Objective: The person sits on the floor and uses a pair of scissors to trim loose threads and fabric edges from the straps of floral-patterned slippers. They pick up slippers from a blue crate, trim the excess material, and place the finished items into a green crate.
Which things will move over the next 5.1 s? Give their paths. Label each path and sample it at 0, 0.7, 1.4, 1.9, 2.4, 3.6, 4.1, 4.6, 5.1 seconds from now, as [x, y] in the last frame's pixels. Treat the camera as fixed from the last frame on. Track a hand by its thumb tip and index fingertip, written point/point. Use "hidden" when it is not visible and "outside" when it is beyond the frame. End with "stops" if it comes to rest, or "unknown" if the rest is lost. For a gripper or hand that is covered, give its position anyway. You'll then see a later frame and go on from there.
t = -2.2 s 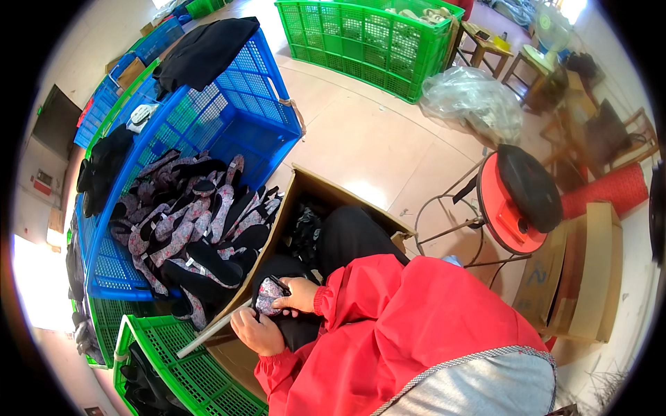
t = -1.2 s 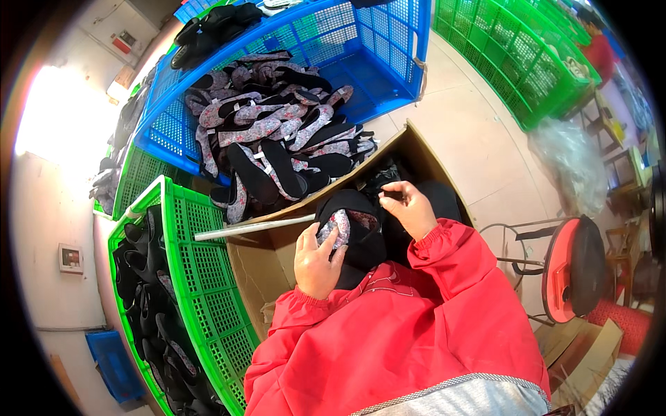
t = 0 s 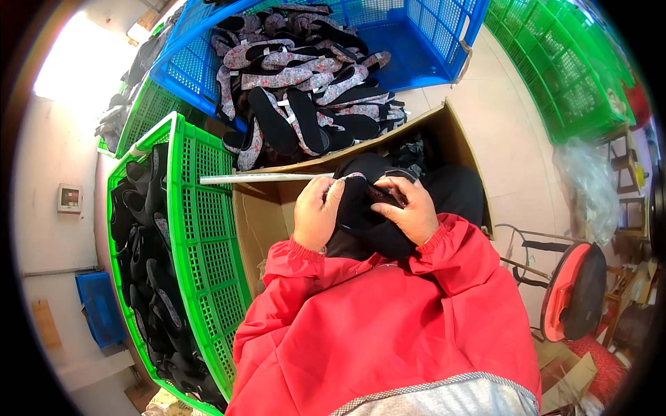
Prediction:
black slipper with floral lining: [362, 213] [367, 211] [366, 224] [362, 225] [357, 225] [349, 221] [359, 217] [353, 214] [353, 208]
small dark thread scissors: [391, 192] [404, 172] [420, 175] [381, 205] [374, 202] [365, 192] [385, 209] [386, 213] [399, 215]
left hand: [340, 185]/[338, 187] [338, 184]/[337, 185] [349, 221]/[352, 201] [347, 219]/[352, 202] [342, 215]/[350, 200] [335, 203]/[341, 196] [357, 216]/[341, 191] [336, 198]/[329, 184] [319, 191]/[338, 185]
right hand: [376, 209]/[382, 185] [395, 172]/[397, 175] [402, 178]/[401, 170] [366, 213]/[363, 223] [358, 212]/[358, 220] [350, 203]/[354, 211] [374, 224]/[381, 199] [380, 222]/[381, 204] [390, 219]/[389, 210]

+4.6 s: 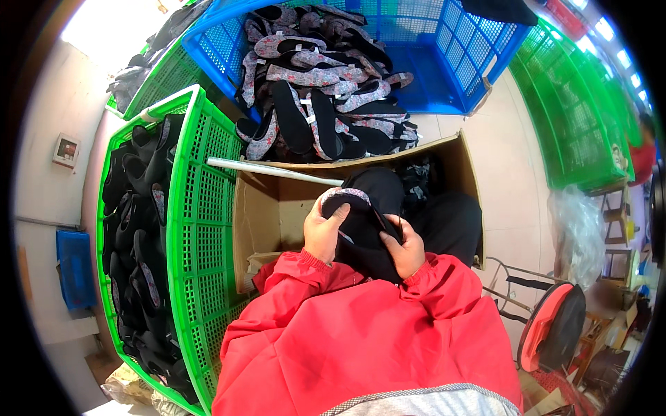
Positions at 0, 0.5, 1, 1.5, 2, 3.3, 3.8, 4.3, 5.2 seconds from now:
black slipper with floral lining: [359, 224] [359, 218] [363, 221] [384, 247] [398, 248] [390, 251] [388, 251] stops
small dark thread scissors: [390, 228] [401, 232] [402, 235] [426, 215] [424, 206] [407, 215] [405, 216] stops
left hand: [346, 205]/[341, 190] [332, 195]/[349, 193] [350, 211]/[343, 192] [374, 246]/[381, 224] [396, 243]/[396, 217] [384, 245]/[390, 230] stops
right hand: [384, 235]/[387, 218] [393, 234]/[392, 225] [393, 238]/[390, 229] [417, 225]/[413, 219] [410, 226]/[411, 216] [400, 238]/[401, 236] [397, 238]/[399, 236] [397, 228]/[400, 221] [395, 231]/[399, 227]

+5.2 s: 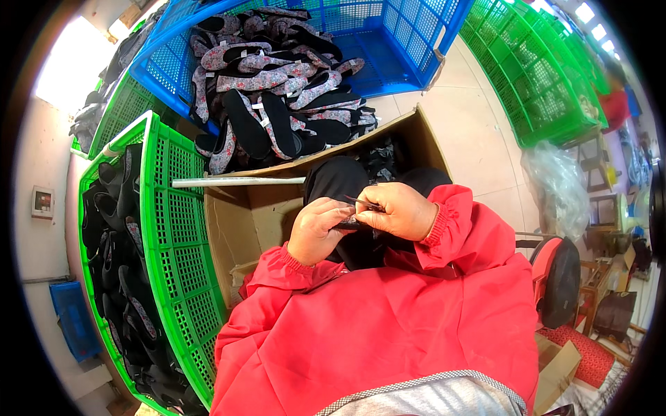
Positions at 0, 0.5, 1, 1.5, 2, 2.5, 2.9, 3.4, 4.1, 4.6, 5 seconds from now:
black slipper with floral lining: [356, 234] [344, 229] [280, 204] [321, 210] [340, 233] [337, 239] [331, 233] [334, 232] [335, 231] [329, 229] [319, 228]
small dark thread scissors: [365, 205] [377, 199] [355, 192] [362, 207] [368, 247] [369, 217] [375, 219] [376, 213] [369, 213] [367, 210] [363, 216]
left hand: [352, 230]/[352, 214] [344, 233]/[339, 211] [299, 210]/[273, 214] [348, 237]/[333, 215] [346, 281]/[341, 198] [353, 265]/[348, 206] [340, 241]/[329, 206] [344, 241]/[336, 204] [344, 243]/[342, 207] [338, 236]/[333, 203] [328, 240]/[321, 224]
right hand: [361, 217]/[365, 212] [362, 217]/[359, 204] [352, 225]/[348, 192] [336, 224]/[331, 194] [354, 256]/[344, 253] [353, 233]/[361, 218] [356, 234]/[354, 232] [359, 228]/[360, 228] [358, 226]/[359, 228] [348, 223]/[346, 224] [342, 226]/[341, 227]

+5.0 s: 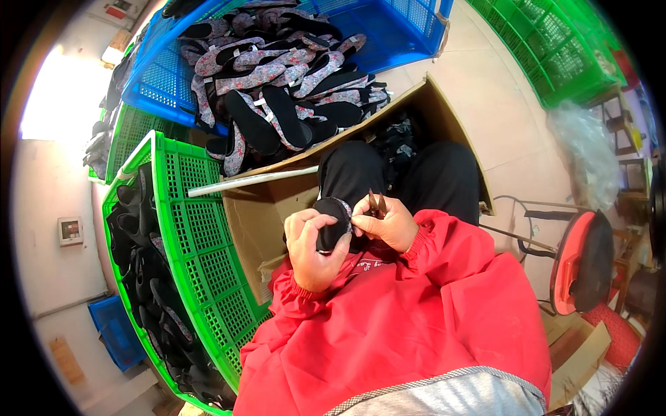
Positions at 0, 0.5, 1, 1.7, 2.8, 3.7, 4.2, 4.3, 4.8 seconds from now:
black slipper with floral lining: [331, 224] [323, 225] [323, 223] [323, 223] [335, 228] [341, 228] [290, 213] [285, 212] [281, 206]
small dark thread scissors: [377, 205] [363, 222] [362, 221] [365, 217] [373, 209] stops
left hand: [342, 234]/[331, 220] [336, 239]/[332, 238] [335, 237]/[332, 235] [336, 236]/[332, 232] [344, 239]/[330, 198] [348, 240]/[340, 200] [310, 219]/[265, 188] [308, 217]/[257, 189] [307, 209]/[254, 182]
right hand: [355, 218]/[355, 219] [345, 236]/[346, 237] [346, 233]/[347, 234] [348, 231]/[348, 231] [356, 223]/[358, 221] [360, 222]/[364, 217] stops

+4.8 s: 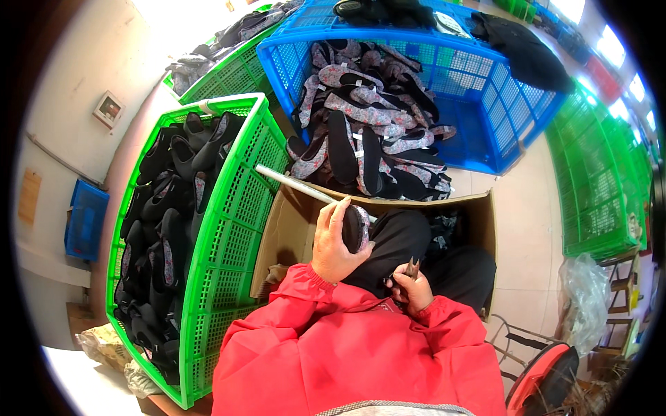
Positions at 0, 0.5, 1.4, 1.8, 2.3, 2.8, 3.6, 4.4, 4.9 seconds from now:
black slipper with floral lining: [354, 229] [355, 229] [383, 226] [394, 213] [409, 225] [407, 246] [407, 250] [407, 255] [406, 258]
left hand: [368, 243]/[348, 198] [367, 238]/[351, 199] [399, 238]/[372, 194] [416, 218]/[372, 179] [432, 230]/[387, 181] [409, 238]/[406, 216] [396, 242]/[404, 233] [395, 247]/[409, 241] [393, 252]/[406, 245]
right hand: [397, 274]/[398, 275] [396, 275]/[398, 275] [384, 276]/[393, 256] [383, 274]/[408, 246] [396, 271]/[406, 253] [395, 286]/[401, 270] [397, 284]/[404, 264] stops

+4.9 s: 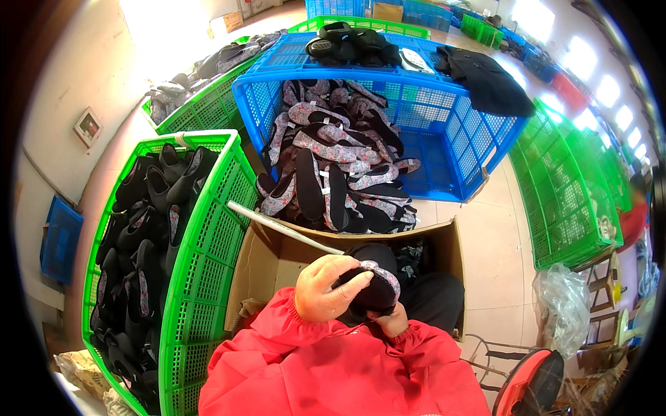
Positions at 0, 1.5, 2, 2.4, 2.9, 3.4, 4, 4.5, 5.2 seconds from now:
black slipper with floral lining: [373, 287] [366, 288] [368, 289] [369, 290] [370, 291] [370, 291] [370, 291] [364, 288] [346, 283]
left hand: [358, 282]/[369, 275] [353, 284]/[359, 276] [349, 288]/[361, 277] [354, 286]/[362, 277] [352, 287]/[362, 280] [353, 286]/[362, 279] [350, 291]/[361, 279] [352, 285]/[353, 272] [349, 290]/[340, 266]

